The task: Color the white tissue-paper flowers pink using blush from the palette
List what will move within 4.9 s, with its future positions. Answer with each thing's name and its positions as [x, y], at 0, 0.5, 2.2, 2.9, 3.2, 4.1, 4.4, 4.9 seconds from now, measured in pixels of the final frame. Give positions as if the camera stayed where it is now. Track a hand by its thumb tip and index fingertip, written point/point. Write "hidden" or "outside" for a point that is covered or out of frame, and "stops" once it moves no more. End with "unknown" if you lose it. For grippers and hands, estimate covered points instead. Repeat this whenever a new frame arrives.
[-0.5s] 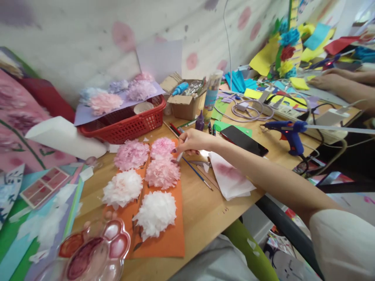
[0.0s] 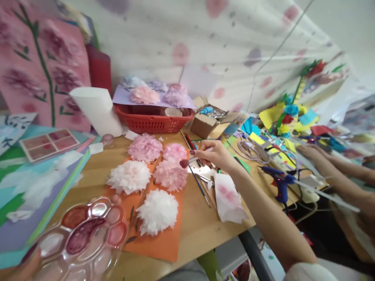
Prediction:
clear flower-shaped blush palette: hidden [98, 260] hidden hidden [76, 234] stops
white-handled makeup brush: [198, 158] [199, 180] [256, 200] [245, 204] [241, 203] [264, 213] [272, 243] [177, 268]
pink-stained white tissue: [229, 198] [229, 198] [229, 198] [229, 198] [229, 198] [230, 199] [246, 224] [152, 226]
right hand: [189, 154]/[201, 159] [187, 178]/[198, 187] [247, 192]/[258, 201] [239, 206]/[238, 211] [235, 206]/[231, 209] [255, 212]/[257, 217] [263, 246]/[266, 244] [176, 274]/[173, 267]

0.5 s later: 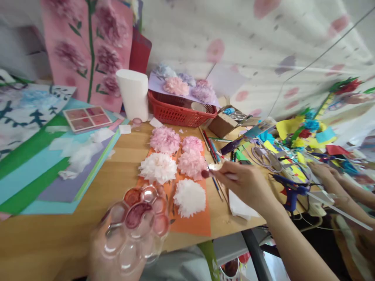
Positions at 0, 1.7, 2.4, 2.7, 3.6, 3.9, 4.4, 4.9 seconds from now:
clear flower-shaped blush palette: [135, 225] hidden hidden [113, 200] stops
white-handled makeup brush: [221, 175] [273, 202] [259, 205] [255, 203] [280, 215] [293, 239] [210, 242] [192, 239]
pink-stained white tissue: [241, 205] [241, 205] [241, 205] [241, 205] [249, 199] [283, 223] [187, 208] [182, 231]
right hand: [210, 171]/[220, 181] [266, 194]/[275, 204] [253, 206]/[252, 210] [249, 205]/[244, 207] [272, 213]/[272, 217] [285, 240]/[287, 239] [208, 246]/[207, 240] [194, 235]/[188, 242]

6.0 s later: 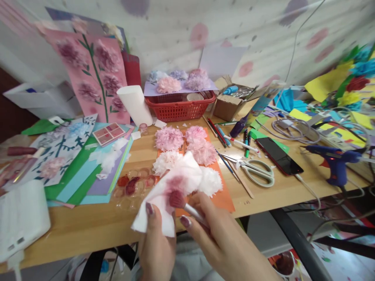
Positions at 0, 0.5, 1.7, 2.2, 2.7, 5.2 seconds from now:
white-handled makeup brush: [196, 214] [230, 191] [247, 238] [223, 239] hidden hidden
pink-stained white tissue: [170, 193] [170, 200] [199, 219] [188, 202] hidden [186, 192]
left hand: [150, 197]/[158, 185] [157, 192]/[146, 177] [184, 197]/[207, 193] [172, 183]/[198, 172] unknown
right hand: [189, 217]/[188, 220] [235, 194]/[229, 191] [211, 213]/[213, 217] [198, 197]/[216, 222] unknown

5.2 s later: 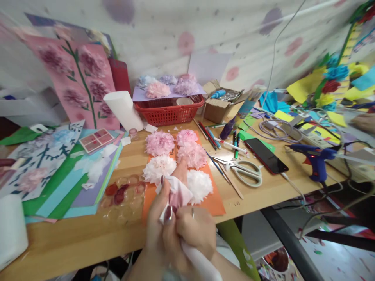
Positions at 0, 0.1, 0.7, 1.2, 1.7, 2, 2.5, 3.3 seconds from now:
clear flower-shaped blush palette: [122, 198] [122, 198] [122, 198] [122, 198] [122, 198] [122, 198] [122, 198] [125, 231]
white-handled makeup brush: hidden [202, 215] [224, 208] [291, 202] [274, 205] [239, 183] [218, 194] [172, 216]
pink-stained white tissue: [176, 195] [175, 205] [184, 195] [224, 160] [225, 156] stops
left hand: [169, 177]/[186, 169] [169, 177]/[187, 169] [174, 170]/[188, 161] [241, 146]/[240, 155] [267, 176]/[271, 177] [86, 194]/[106, 207] [102, 210]/[102, 218] [78, 226]/[112, 204]

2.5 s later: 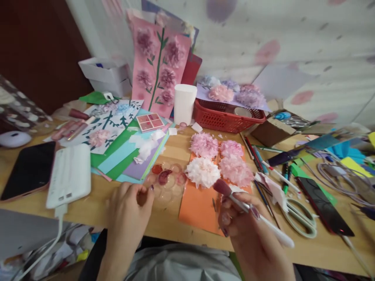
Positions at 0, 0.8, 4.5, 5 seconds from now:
clear flower-shaped blush palette: [165, 183] [192, 230] hidden hidden
white-handled makeup brush: [297, 239] [251, 243] [231, 176] [238, 173]
left hand: [149, 190]/[144, 197] [152, 204]/[186, 198] unknown

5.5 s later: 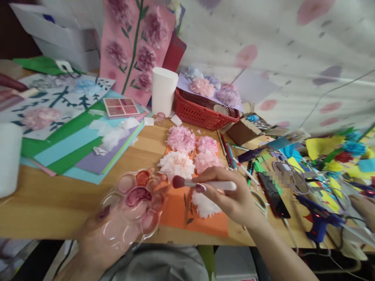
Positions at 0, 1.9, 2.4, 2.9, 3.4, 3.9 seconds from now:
clear flower-shaped blush palette: hidden [127, 204] [128, 204] [132, 206] [136, 207] [141, 210]
white-handled makeup brush: [204, 184] [191, 184] [205, 165] [210, 160] [205, 160] [197, 181]
right hand: [194, 188]/[192, 188] [190, 183]/[189, 186] [195, 172]/[197, 177] [199, 158]/[204, 167] [201, 152]/[205, 162] [192, 177]/[190, 179]

